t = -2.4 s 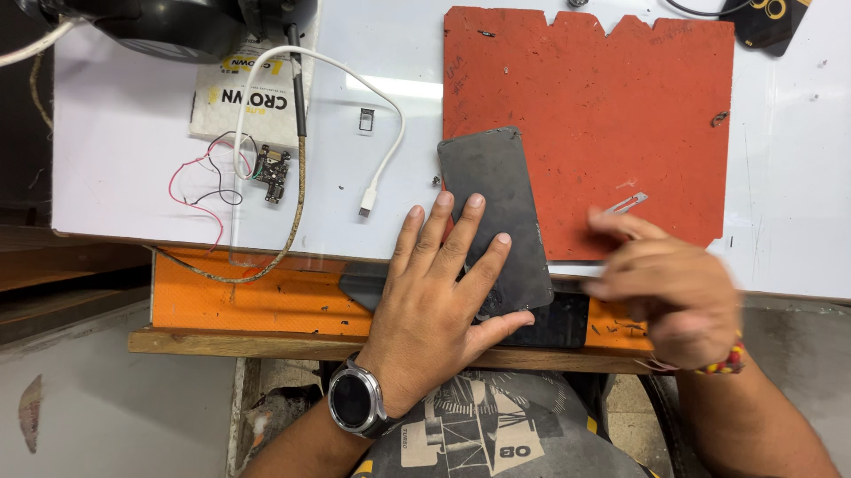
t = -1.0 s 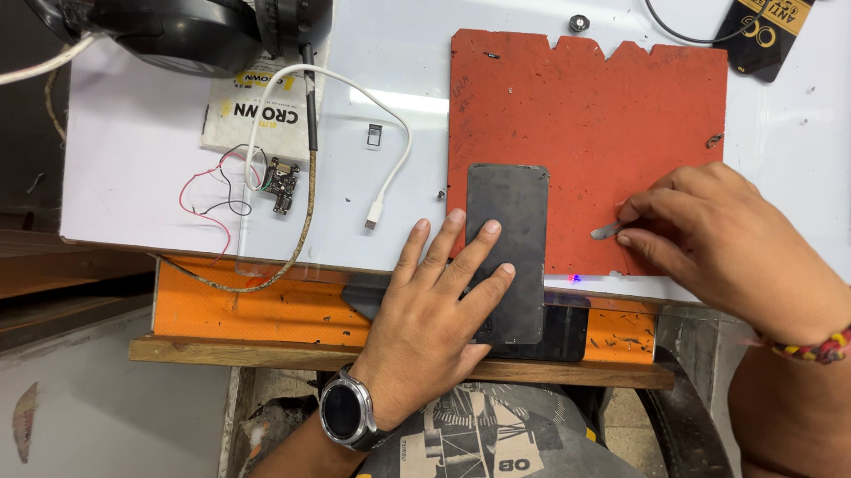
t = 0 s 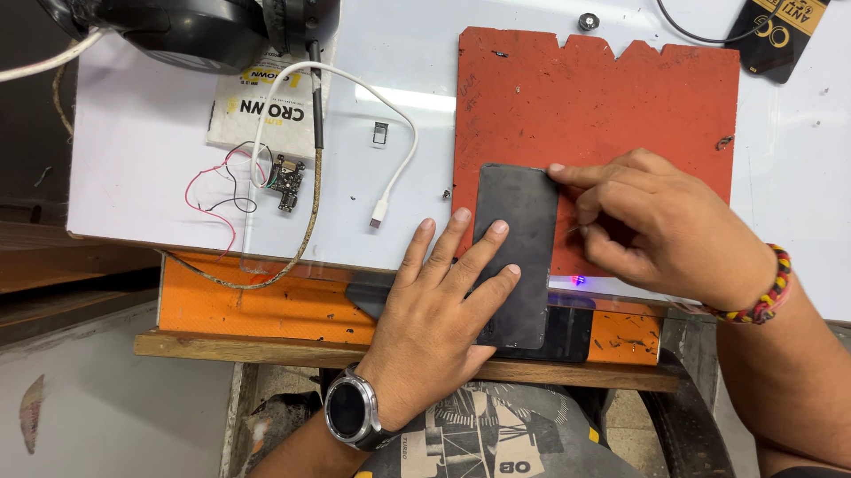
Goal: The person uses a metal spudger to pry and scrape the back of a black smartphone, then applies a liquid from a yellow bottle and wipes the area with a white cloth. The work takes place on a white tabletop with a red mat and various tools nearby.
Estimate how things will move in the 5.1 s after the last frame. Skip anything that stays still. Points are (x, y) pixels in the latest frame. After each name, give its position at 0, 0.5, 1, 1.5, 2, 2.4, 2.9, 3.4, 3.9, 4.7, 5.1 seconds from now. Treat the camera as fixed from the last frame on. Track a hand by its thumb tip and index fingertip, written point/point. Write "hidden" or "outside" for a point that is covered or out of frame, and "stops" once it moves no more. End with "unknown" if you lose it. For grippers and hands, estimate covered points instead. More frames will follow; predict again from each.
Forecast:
black smartphone back panel: (515, 255) (517, 255) (510, 239) (512, 225) (510, 221) (507, 214) (508, 213) (509, 214) (508, 213) (502, 205) (506, 228)
metal scalpel blade: (593, 235) (580, 236) (571, 275) (563, 312) (555, 314) (556, 304) (546, 306) (619, 242) (600, 247) (602, 214) (605, 193)
left hand: (497, 348)/(516, 276) (498, 347)/(516, 277) (496, 337)/(514, 244) (540, 331)/(502, 230) (521, 328)/(501, 253) (536, 329)/(510, 254) (532, 319)/(511, 250) (534, 322)/(514, 251) (533, 319)/(512, 248) (510, 278)/(501, 209) (525, 294)/(511, 225)
right hand: (591, 236)/(591, 224) (595, 240)/(595, 230) (599, 256)/(599, 238) (581, 327)/(583, 305) (572, 329)/(570, 312) (571, 319)/(569, 301) (560, 322)/(554, 302) (630, 255)/(635, 247) (556, 313)/(547, 300) (551, 285)/(566, 269) (573, 272)/(570, 256)

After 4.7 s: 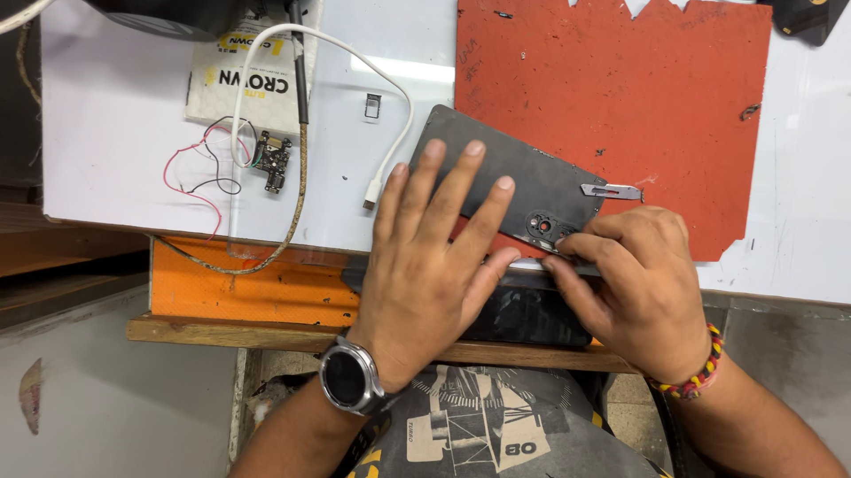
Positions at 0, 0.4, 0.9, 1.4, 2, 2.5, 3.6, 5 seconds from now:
black smartphone back panel: (505, 183) (510, 207) stops
metal scalpel blade: (612, 193) (617, 171) stops
left hand: (512, 260)/(505, 188) (528, 276)/(514, 205) (525, 277)/(510, 209) (524, 273)/(509, 204) stops
right hand: (555, 267)/(572, 250) (579, 253)/(577, 237) (555, 256)/(557, 241) (555, 253)/(552, 240) (554, 253)/(553, 239) (563, 247)/(567, 240) (567, 257)/(555, 248) (573, 252)/(561, 237)

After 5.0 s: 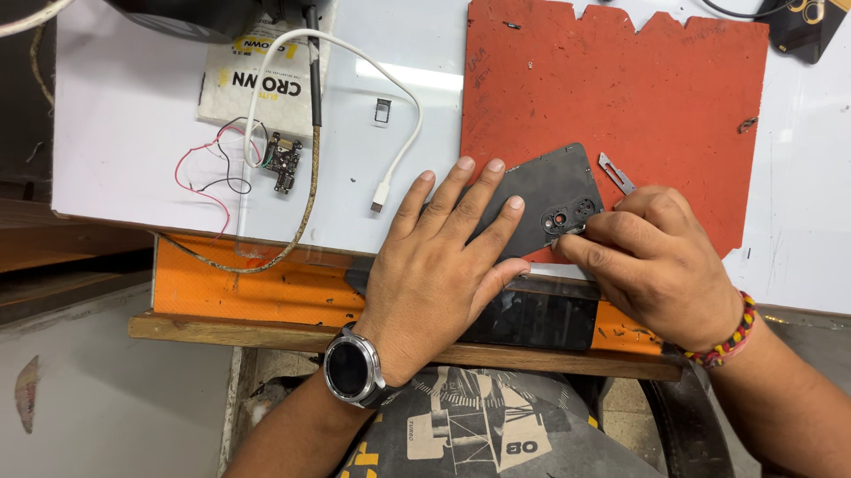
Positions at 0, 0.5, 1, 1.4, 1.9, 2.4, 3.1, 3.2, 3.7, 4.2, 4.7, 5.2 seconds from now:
right hand: (572, 258)/(561, 243) (566, 264)/(554, 243) (573, 265)/(561, 242) (576, 260)/(563, 242) (572, 261)/(560, 243) (565, 266)/(553, 245) (568, 264)/(561, 243) (567, 263)/(559, 241) (569, 265)/(562, 241) (572, 264)/(564, 242) (570, 261)/(558, 242) (605, 245)/(590, 235)

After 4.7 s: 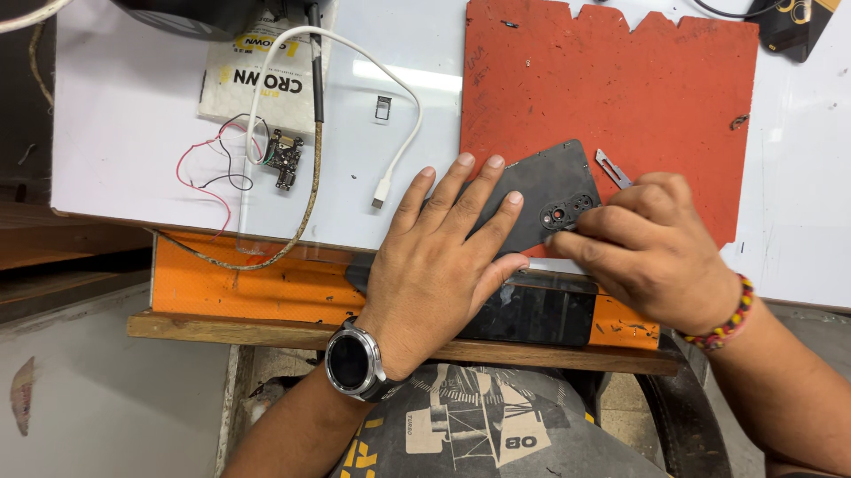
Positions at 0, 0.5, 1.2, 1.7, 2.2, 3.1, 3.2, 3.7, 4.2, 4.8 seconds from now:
metal scalpel blade: (613, 169) (616, 173) (608, 168) (613, 170) (610, 167) (616, 243) (614, 233) (608, 220) (606, 218) (603, 225)
right hand: (567, 258)/(555, 239) (601, 242)/(586, 232) (579, 253)/(567, 232) (614, 209)/(619, 199) (619, 182)/(627, 167) (636, 262)/(610, 225) (642, 257)/(617, 222) (629, 225)/(619, 214) (624, 222)/(616, 213) (622, 227)/(610, 217)

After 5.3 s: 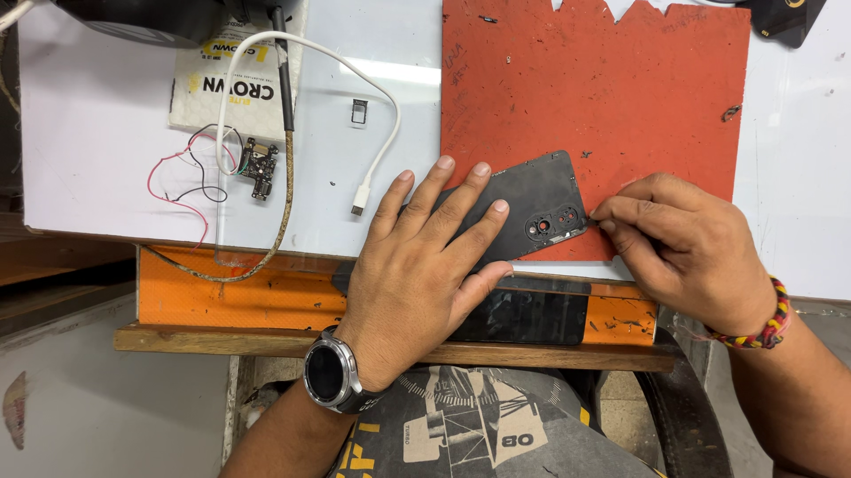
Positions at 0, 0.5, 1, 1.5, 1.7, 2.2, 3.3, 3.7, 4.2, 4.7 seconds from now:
metal scalpel blade: (593, 220) (593, 219) (583, 231) (584, 231) (585, 236) (585, 233) (559, 251) (562, 243) (556, 242) (550, 243)
right hand: (615, 222)/(600, 211) (615, 221)/(602, 209) (606, 230)/(595, 220) (608, 230)/(596, 221) (609, 239)/(594, 227) (605, 232)/(594, 224) (579, 265)/(580, 251) (572, 260)/(572, 248) (584, 263)/(560, 246) (575, 262)/(559, 246)

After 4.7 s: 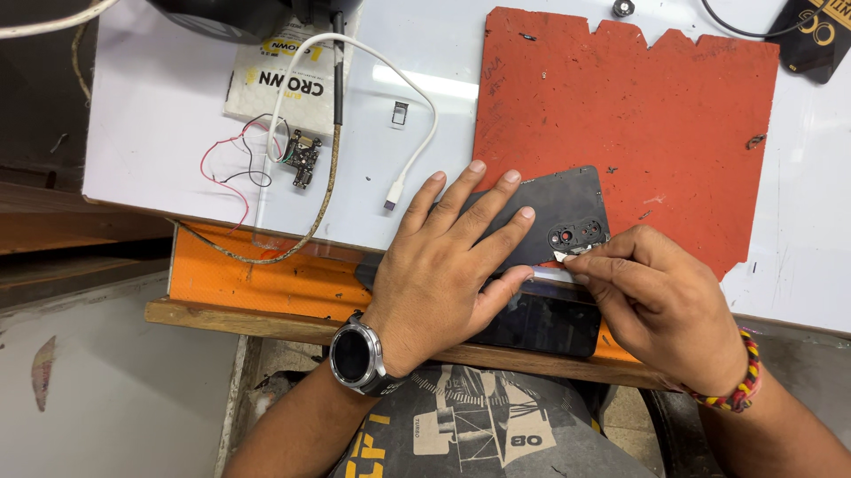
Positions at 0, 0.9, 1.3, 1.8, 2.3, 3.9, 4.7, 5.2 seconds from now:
black smartphone back panel: (517, 222) (520, 226) (473, 230) hidden hidden (489, 224) (503, 224) (503, 224)
metal scalpel blade: (566, 256) hidden hidden hidden hidden (668, 227) stops
black and gold screen protector pack: (814, 37) (814, 37) (814, 37) (814, 37) (814, 37) (814, 37) (779, 32) (785, 34)
left hand: (531, 278)/(527, 217) (546, 301)/(541, 302) (477, 308)/(498, 295) unknown
right hand: (590, 278)/(576, 260) (636, 237)/(645, 229) (579, 267)/(590, 245) (460, 229)/(471, 196) (468, 248)/(468, 222) unknown

